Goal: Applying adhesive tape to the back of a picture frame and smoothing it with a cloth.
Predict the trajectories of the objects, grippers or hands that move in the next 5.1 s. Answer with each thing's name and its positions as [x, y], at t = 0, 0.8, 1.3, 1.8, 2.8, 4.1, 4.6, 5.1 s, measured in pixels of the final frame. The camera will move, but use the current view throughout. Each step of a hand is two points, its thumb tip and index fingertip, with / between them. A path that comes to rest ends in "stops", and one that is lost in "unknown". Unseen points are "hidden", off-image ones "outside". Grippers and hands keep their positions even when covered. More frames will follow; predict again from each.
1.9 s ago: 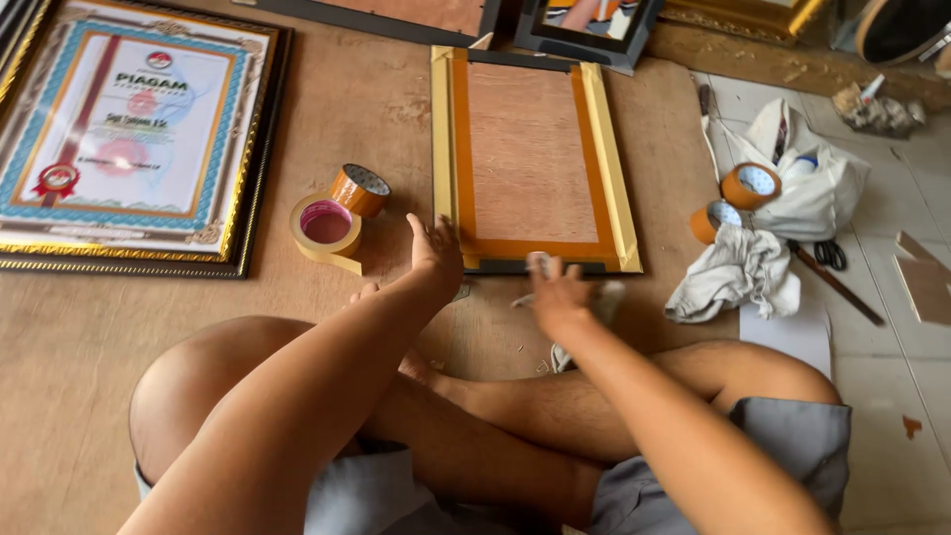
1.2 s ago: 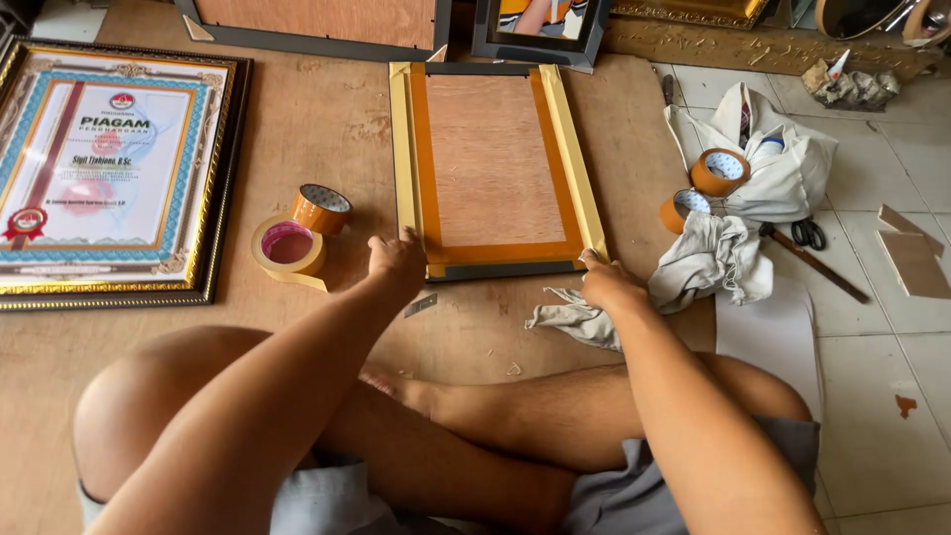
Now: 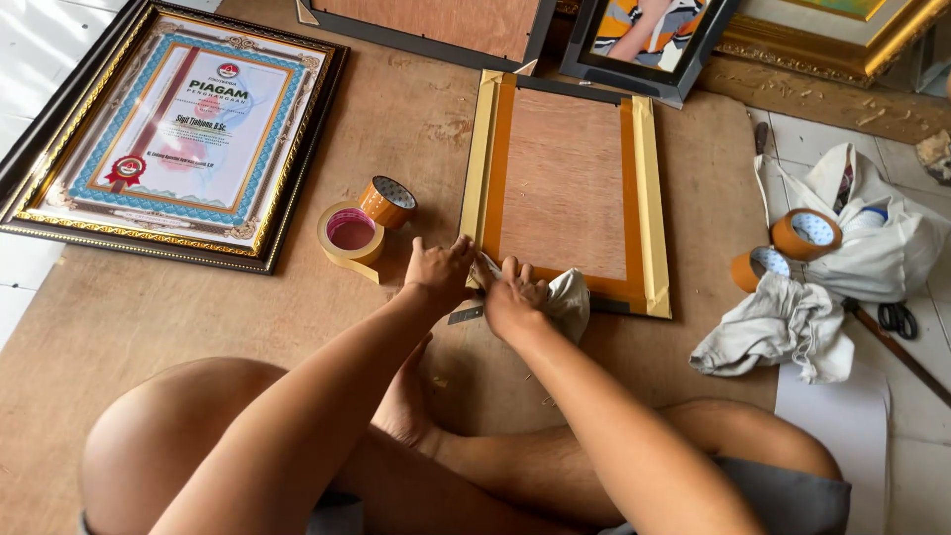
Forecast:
yellow tape roll with pink core: [351, 235] [383, 227] [509, 290] [445, 266] [445, 264] [439, 262] stops
small grey-white wiping cloth: [556, 302] [539, 366] [539, 374] stops
brown tape roll with blue-white core: [388, 201] [387, 191] [451, 181] stops
left hand: [474, 295]/[473, 245] [392, 256]/[384, 232] [535, 276]/[520, 280] [505, 257]/[466, 242] [478, 278]/[456, 250] stops
right hand: [471, 272]/[495, 270] [529, 350]/[533, 346] [570, 270]/[566, 271] [614, 273]/[629, 255] [652, 298]/[653, 296] [649, 304]/[653, 300] stops

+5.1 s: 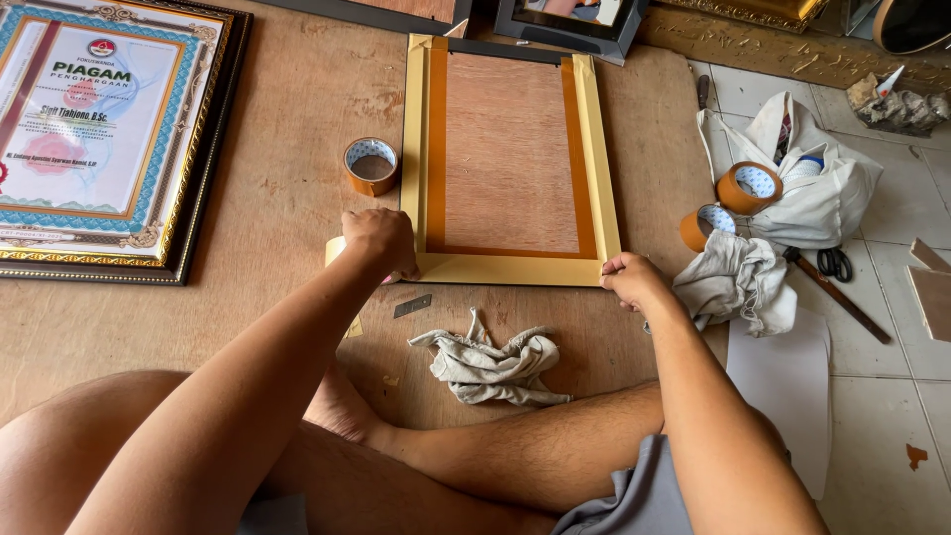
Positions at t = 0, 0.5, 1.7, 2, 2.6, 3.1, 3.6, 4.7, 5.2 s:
small grey-white wiping cloth: [489, 366] [489, 366] [585, 359] [578, 359] [581, 350] [527, 318] [547, 320] [526, 298] [526, 297]
right hand: [602, 284]/[602, 274] [582, 304]/[579, 284] [541, 286]/[551, 304] [568, 301]/[569, 280] [597, 288]/[598, 267] [471, 296]/[463, 273] [515, 298]/[505, 274] [452, 286]/[426, 259] [456, 294]/[429, 278]

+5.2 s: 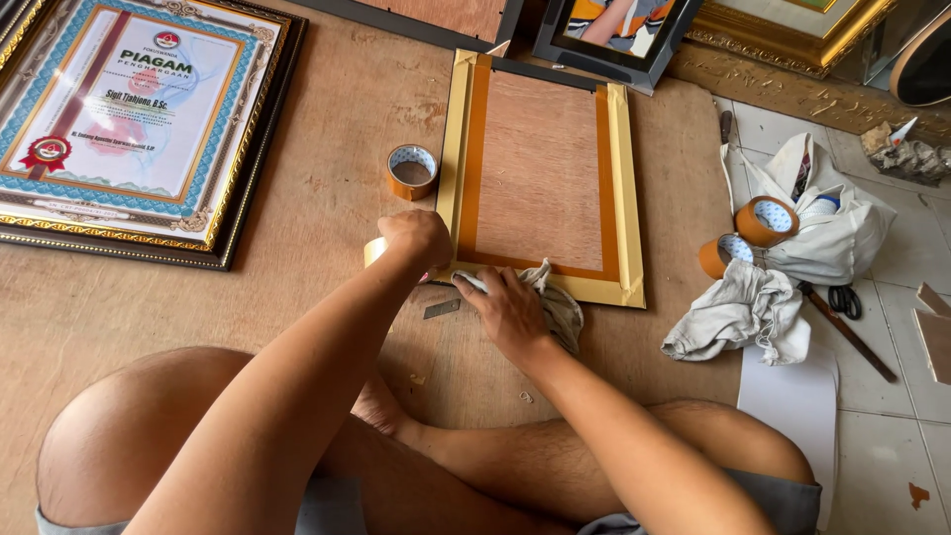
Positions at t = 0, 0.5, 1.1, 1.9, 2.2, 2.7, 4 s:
small grey-white wiping cloth: [548, 306] [551, 306] [546, 309] [612, 309] [605, 340] [606, 339] [579, 305]
right hand: [484, 297]/[460, 280] [489, 307]/[461, 288] [481, 306]/[463, 274] [570, 303]/[559, 286] [629, 294]/[623, 281] [629, 294]/[619, 277] [515, 298]/[499, 288]

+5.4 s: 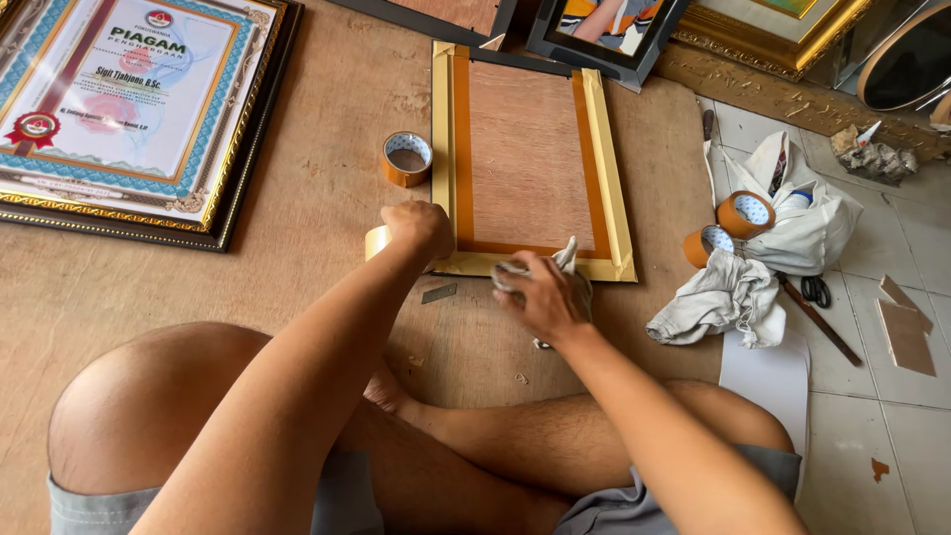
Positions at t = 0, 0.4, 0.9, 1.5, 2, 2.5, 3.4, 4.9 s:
yellow tape roll with pink core: [395, 247] [395, 243] [394, 243] [394, 245] [392, 246] [396, 246] [416, 251] [364, 228]
small metal cutter blade: [438, 293] [432, 292] [449, 296] [465, 256] [467, 267] [468, 278] hidden [489, 301]
left hand: [434, 250]/[427, 228] [437, 244]/[428, 223] [436, 245]/[427, 227] [439, 247]/[427, 226] [440, 242]/[428, 225] [437, 225]/[430, 223] [449, 248]/[433, 226] [416, 246]/[411, 207]
right hand: [494, 293]/[494, 276] [446, 302]/[428, 293] [455, 301]/[459, 299] [461, 249]/[461, 254] [455, 247]/[455, 260] [471, 283]/[473, 286] [481, 304]/[482, 298] [485, 306]/[486, 299]

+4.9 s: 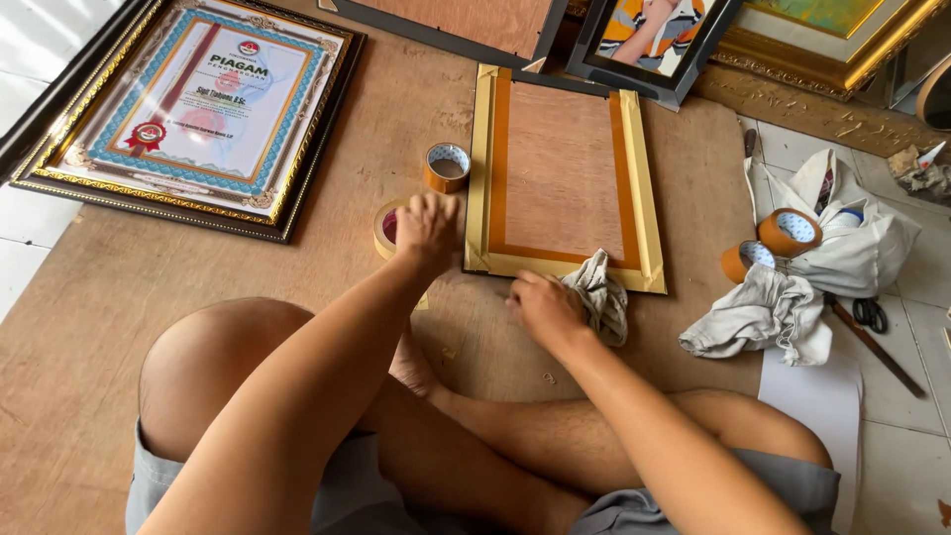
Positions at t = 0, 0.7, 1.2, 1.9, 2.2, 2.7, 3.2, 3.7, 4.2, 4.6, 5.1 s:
small grey-white wiping cloth: [597, 297] [581, 297] [546, 286] [546, 284] [546, 285] [546, 285] [548, 287] [550, 286] [549, 285] [552, 285] [602, 305]
left hand: [444, 249]/[442, 213] [465, 260]/[473, 253] [466, 251]/[471, 249] [469, 252]/[472, 247] [467, 252]/[472, 249] stops
right hand: [506, 307]/[508, 301] [525, 300]/[527, 268] [494, 298]/[476, 254] [485, 299]/[480, 268] [484, 301]/[479, 266] [486, 300]/[480, 266] [487, 300]/[480, 266] [487, 299]/[480, 267] [487, 300]/[480, 268] [488, 300]/[481, 267] [546, 317]/[556, 274]

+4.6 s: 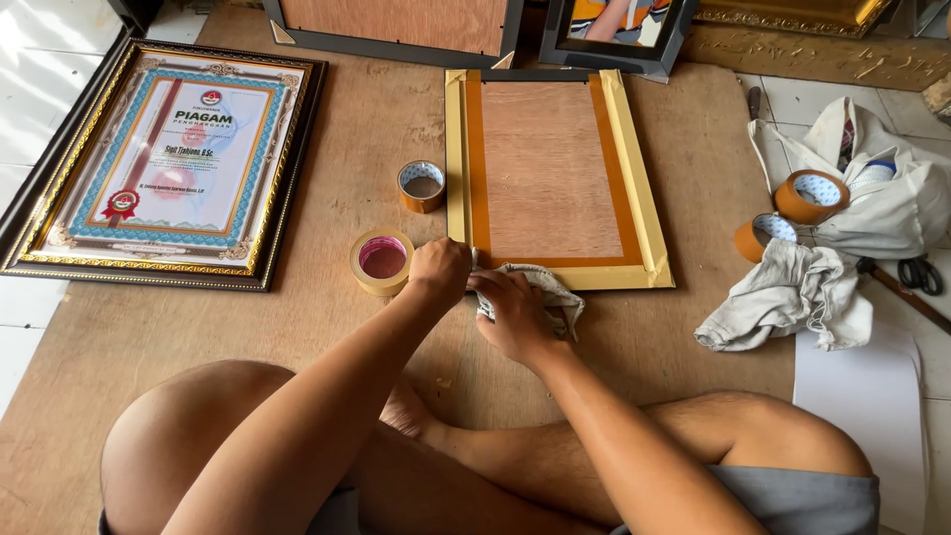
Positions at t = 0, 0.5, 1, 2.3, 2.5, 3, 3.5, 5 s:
small grey-white wiping cloth: [544, 296] [603, 309] [531, 315] [651, 319] [602, 334] [569, 349] [572, 352] [573, 360]
left hand: [450, 267]/[455, 266] [448, 266]/[454, 264] [450, 264]/[457, 265] [449, 264]/[455, 265] [446, 261]/[451, 262] [413, 269]/[401, 234] [425, 247]/[418, 226] [461, 262]/[459, 224]
right hand: [481, 318]/[468, 285] [544, 328]/[551, 280] [479, 339]/[463, 299] [628, 313]/[632, 261] [557, 325]/[562, 283] [567, 272]/[570, 271] [536, 297]/[532, 285] [494, 299]/[515, 296]

